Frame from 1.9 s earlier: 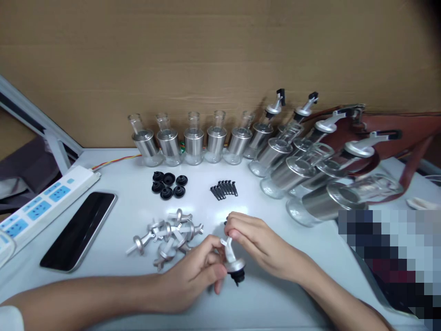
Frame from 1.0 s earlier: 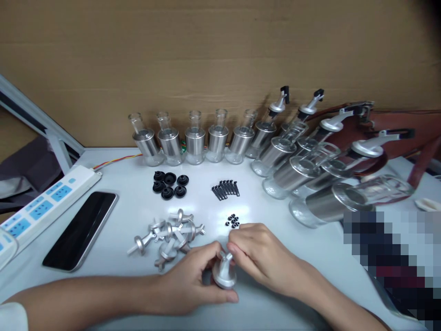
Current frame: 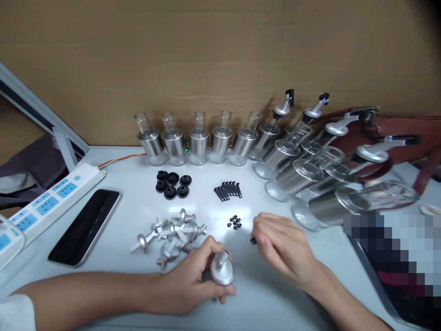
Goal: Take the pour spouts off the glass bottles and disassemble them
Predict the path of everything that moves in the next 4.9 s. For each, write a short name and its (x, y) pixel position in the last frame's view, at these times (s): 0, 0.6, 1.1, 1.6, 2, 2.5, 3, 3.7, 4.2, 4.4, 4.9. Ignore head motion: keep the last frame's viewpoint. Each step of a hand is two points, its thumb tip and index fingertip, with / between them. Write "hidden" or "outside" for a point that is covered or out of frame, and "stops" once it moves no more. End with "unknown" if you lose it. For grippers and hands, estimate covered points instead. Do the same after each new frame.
silver pour spout body: (222, 268) (224, 267) (225, 266) (225, 265) (223, 262) (224, 261) (222, 261) (235, 257) (242, 259) (238, 269) (236, 276)
black rubber stopper: hidden (219, 277) (219, 276) (219, 275) (218, 272) (219, 272) (215, 271) (222, 258) (231, 256) (227, 268) (222, 270)
small black spout cap: (254, 240) (244, 208) (240, 214) hidden hidden hidden hidden hidden hidden hidden hidden
left hand: (241, 291)/(222, 270) (236, 288)/(229, 273) (237, 285)/(230, 273) (236, 283)/(229, 271) (237, 279)/(229, 269) (237, 280)/(228, 269) (231, 281)/(224, 269) (238, 278)/(221, 247) (233, 271)/(234, 253) (230, 280)/(227, 259) (219, 263)/(210, 262)
right hand: (253, 229)/(258, 253) (251, 209)/(244, 209) (246, 214)/(236, 216) (243, 227)/(231, 215) (239, 227)/(228, 219) (235, 234)/(226, 224) (234, 235)/(225, 224) (240, 258)/(255, 271) (245, 262)/(256, 288) (241, 269)/(253, 294) (246, 287)/(246, 286)

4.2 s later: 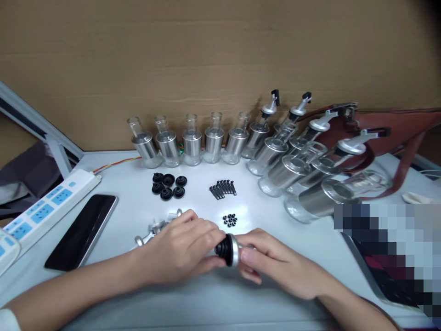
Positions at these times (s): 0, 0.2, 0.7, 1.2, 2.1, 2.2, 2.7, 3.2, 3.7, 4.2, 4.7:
silver pour spout body: (235, 251) (231, 261) (229, 267) (302, 234) (231, 201) (220, 205) (192, 215) hidden hidden hidden hidden
black rubber stopper: (225, 249) (222, 261) (216, 264) (170, 189) (150, 183) stops
pile of silver spout bodies: (157, 230) (157, 230) (157, 230) (157, 230) (157, 230) (157, 230) (167, 238) (175, 238) (173, 233) (177, 234) (171, 234)
left hand: (226, 262)/(227, 246) (224, 271)/(221, 253) (213, 256)/(205, 257) (170, 183)/(167, 202) (148, 182)/(150, 177) (154, 185)/(153, 173) (159, 293)/(179, 214) (173, 269)/(183, 215) (170, 242)/(180, 214) (173, 255)/(180, 217) (160, 266)/(170, 241)
right hand: (237, 253)/(250, 278) (233, 260)/(247, 284) (236, 275)/(240, 277) (282, 233)/(266, 233) (238, 216)/(237, 217) (228, 217)/(226, 223) (200, 224)/(199, 224) (193, 252)/(189, 209) (188, 253)/(172, 214) (197, 245)/(184, 219) (222, 172)/(233, 144)

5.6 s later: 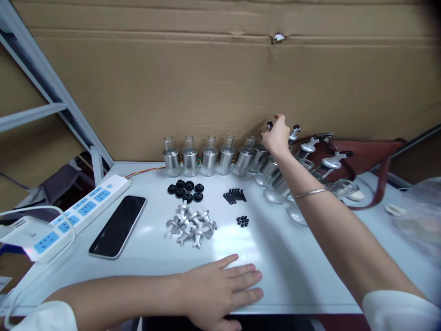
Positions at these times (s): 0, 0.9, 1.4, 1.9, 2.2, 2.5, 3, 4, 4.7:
glass bottle with steel sleeve: (258, 158) (249, 204) (238, 259) (239, 265) (239, 267) (240, 270) (243, 271) (240, 258) hidden
silver pour spout with black stopper: (269, 131) (260, 169) (248, 219) (252, 222) (249, 224) (249, 224) (249, 219) (269, 196) hidden
black spout lever: hidden hidden (254, 203) (259, 208) (255, 208) (252, 207) (247, 198) (274, 179) hidden
left hand: outside/(263, 294) (247, 323)/(235, 232) (246, 301)/(245, 243) (250, 293)/(252, 234) (249, 296)/(252, 247) (248, 301)/(252, 255) (253, 304)/(256, 252) (251, 297)/(248, 242) (235, 259)/(241, 233)

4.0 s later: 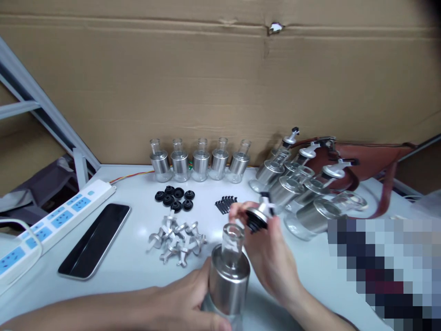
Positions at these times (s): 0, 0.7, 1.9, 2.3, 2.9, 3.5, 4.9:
glass bottle with steel sleeve: (229, 280) hidden (256, 164) stops
silver pour spout with black stopper: (259, 214) hidden (268, 125) (270, 123) (225, 208) (212, 242) (226, 294)
black spout lever: (265, 195) hidden (271, 117) (271, 114) (226, 198) (214, 226) hidden
left hand: outside/(237, 262) (218, 291)/(229, 252) unknown

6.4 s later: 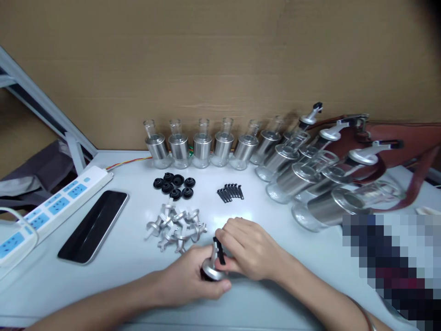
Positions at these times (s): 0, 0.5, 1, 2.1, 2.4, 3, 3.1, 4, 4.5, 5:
silver pour spout with black stopper: (214, 267) (217, 280) (217, 282) (212, 259) stops
black spout lever: (219, 250) (225, 263) (226, 261) (249, 198) (248, 198) (242, 196) (243, 196) hidden hidden (243, 192)
left hand: (229, 290)/(217, 273) (227, 306)/(221, 295) (224, 311)/(217, 299) (222, 270)/(214, 249) (221, 267)/(210, 252) (224, 269)/(212, 253) (223, 270)/(213, 253) (227, 272)/(215, 257) (226, 272)/(215, 257) (228, 270)/(212, 251)
right hand: (216, 265)/(219, 244) (219, 267)/(227, 257) (222, 268)/(228, 263) (259, 196)/(244, 193) (255, 196)/(244, 195) (250, 201)/(239, 199) (248, 201)/(238, 200) (227, 218)/(223, 209) (235, 212)/(233, 207) (247, 204)/(241, 205)

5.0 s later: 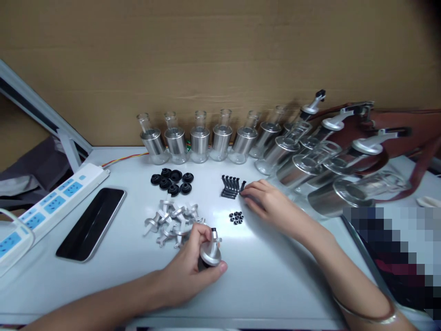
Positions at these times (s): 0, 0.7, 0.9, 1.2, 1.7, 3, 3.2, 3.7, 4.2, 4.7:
silver pour spout with black stopper: (211, 253) (216, 257) (219, 263) (213, 251) (213, 250) (213, 249) (214, 249) (214, 249) (215, 250) (219, 236)
small black spout cap: (214, 230) (225, 238) (232, 241) (242, 199) (236, 204) hidden hidden hidden hidden hidden
left hand: (227, 265)/(211, 247) (229, 276)/(223, 259) (228, 280)/(221, 266) (224, 266)/(218, 257) (224, 265)/(218, 256) (225, 264)/(218, 255) (225, 264)/(218, 254) (225, 264)/(218, 254) (224, 266)/(215, 243) (212, 242)/(212, 228)
right hand: (246, 198)/(240, 200) (227, 233)/(230, 249) (230, 225)/(246, 248) (243, 200)/(242, 204) (240, 202)/(235, 208) (243, 224)/(232, 215) (239, 226)/(231, 213) (238, 225)/(229, 214) (222, 251)/(221, 246) (227, 237)/(226, 244)

